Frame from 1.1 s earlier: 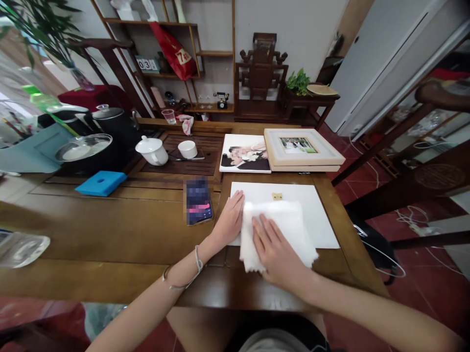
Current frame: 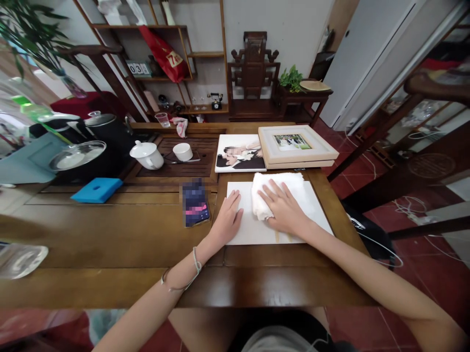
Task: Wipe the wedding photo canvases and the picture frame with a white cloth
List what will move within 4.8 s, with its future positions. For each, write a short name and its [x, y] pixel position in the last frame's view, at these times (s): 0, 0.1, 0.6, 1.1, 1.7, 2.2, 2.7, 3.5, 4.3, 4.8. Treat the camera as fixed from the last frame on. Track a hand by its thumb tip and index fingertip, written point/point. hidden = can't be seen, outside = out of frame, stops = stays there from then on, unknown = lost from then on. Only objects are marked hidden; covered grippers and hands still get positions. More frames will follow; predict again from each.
white cloth: [278, 196] [286, 206] [291, 200] [318, 241] [316, 216] [306, 195] [323, 236] [319, 229] [318, 238] [288, 191]
right hand: [268, 217]/[259, 194] [271, 229]/[259, 203] [292, 220]/[270, 195] [333, 273]/[289, 235] [318, 242]/[289, 213] [301, 215]/[283, 190] [332, 267]/[294, 230] [319, 252]/[294, 222] [319, 264]/[296, 224] [283, 195]/[276, 182]

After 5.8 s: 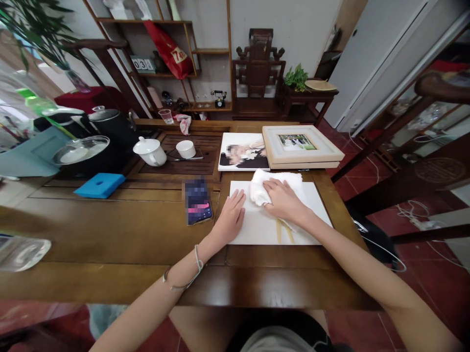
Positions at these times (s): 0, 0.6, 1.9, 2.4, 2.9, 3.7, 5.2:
white cloth: [277, 190] [250, 188] [286, 235] [284, 218] [288, 196] [306, 196] [315, 213]
right hand: [267, 201]/[259, 190] [240, 194]/[237, 188] [284, 265]/[259, 231] [286, 247]/[261, 214] [290, 218]/[269, 193] [303, 214]/[283, 190] [308, 232]/[288, 206]

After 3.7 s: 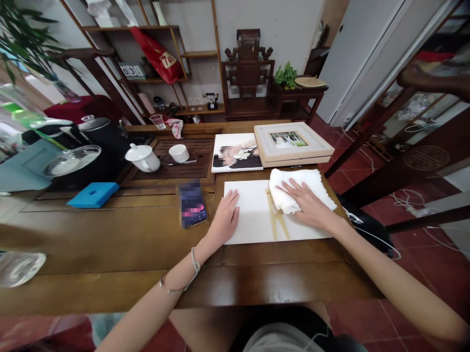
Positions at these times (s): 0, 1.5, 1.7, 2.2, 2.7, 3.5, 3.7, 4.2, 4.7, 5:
white cloth: [300, 192] [309, 208] [312, 213] [306, 196] [319, 226] [285, 188] [301, 190] [267, 189] [273, 189] [266, 187]
right hand: [297, 210]/[277, 188] [303, 227]/[283, 203] [308, 235]/[285, 210] [302, 213]/[285, 187] [317, 248]/[291, 219] [272, 182]/[275, 186] [283, 184]/[287, 185] [255, 200]/[249, 192] [273, 206]/[259, 188] [254, 191]/[252, 187]

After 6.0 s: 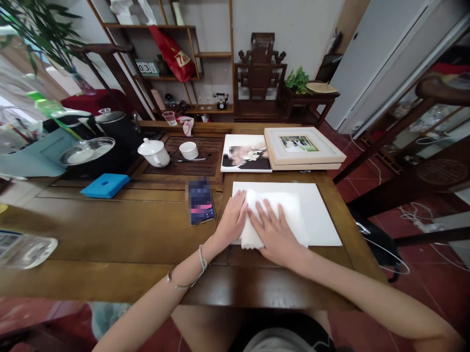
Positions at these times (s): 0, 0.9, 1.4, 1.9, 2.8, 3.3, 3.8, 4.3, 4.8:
white cloth: [273, 219] [279, 194] [284, 214] [295, 244] [329, 246] [308, 193] [322, 225] [321, 216] [317, 208]
right hand: [259, 246]/[248, 213] [270, 216]/[258, 191] [289, 240]/[262, 211] [305, 278]/[266, 237] [346, 279]/[299, 240] [301, 210]/[287, 189] [325, 250]/[299, 216] [320, 239]/[295, 208] [312, 228]/[293, 199]

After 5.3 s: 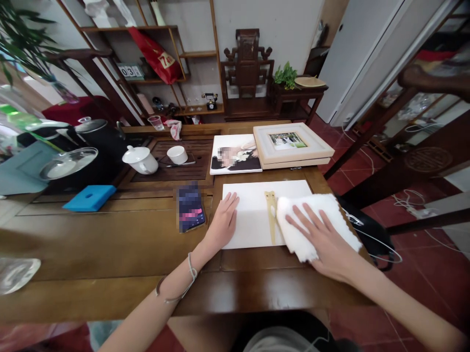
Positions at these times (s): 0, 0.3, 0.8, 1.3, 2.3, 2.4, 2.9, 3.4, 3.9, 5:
white cloth: [315, 226] [316, 225] [290, 191] [275, 189] [244, 189] [251, 188] [267, 223] [267, 222] [272, 195] [272, 224]
right hand: [314, 251]/[287, 216] [323, 251]/[290, 218] [284, 199]/[275, 188] [268, 189]/[262, 186] [234, 190]/[237, 190] [243, 191]/[244, 189] [252, 251]/[244, 218] [251, 249]/[241, 217] [269, 217]/[256, 191] [268, 255]/[246, 222]

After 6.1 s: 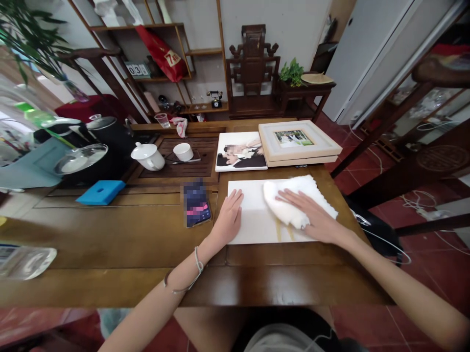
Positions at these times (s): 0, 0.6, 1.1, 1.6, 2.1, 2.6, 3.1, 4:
white cloth: [297, 201] [323, 227] [307, 188] [320, 218] [317, 202] [312, 198] [332, 238] [326, 192]
right hand: [300, 223]/[277, 198] [331, 256]/[294, 222] [301, 207]/[282, 184] [325, 244]/[292, 212] [316, 224]/[290, 197] [309, 219]/[286, 193] [334, 266]/[295, 229] [308, 189]/[300, 184]

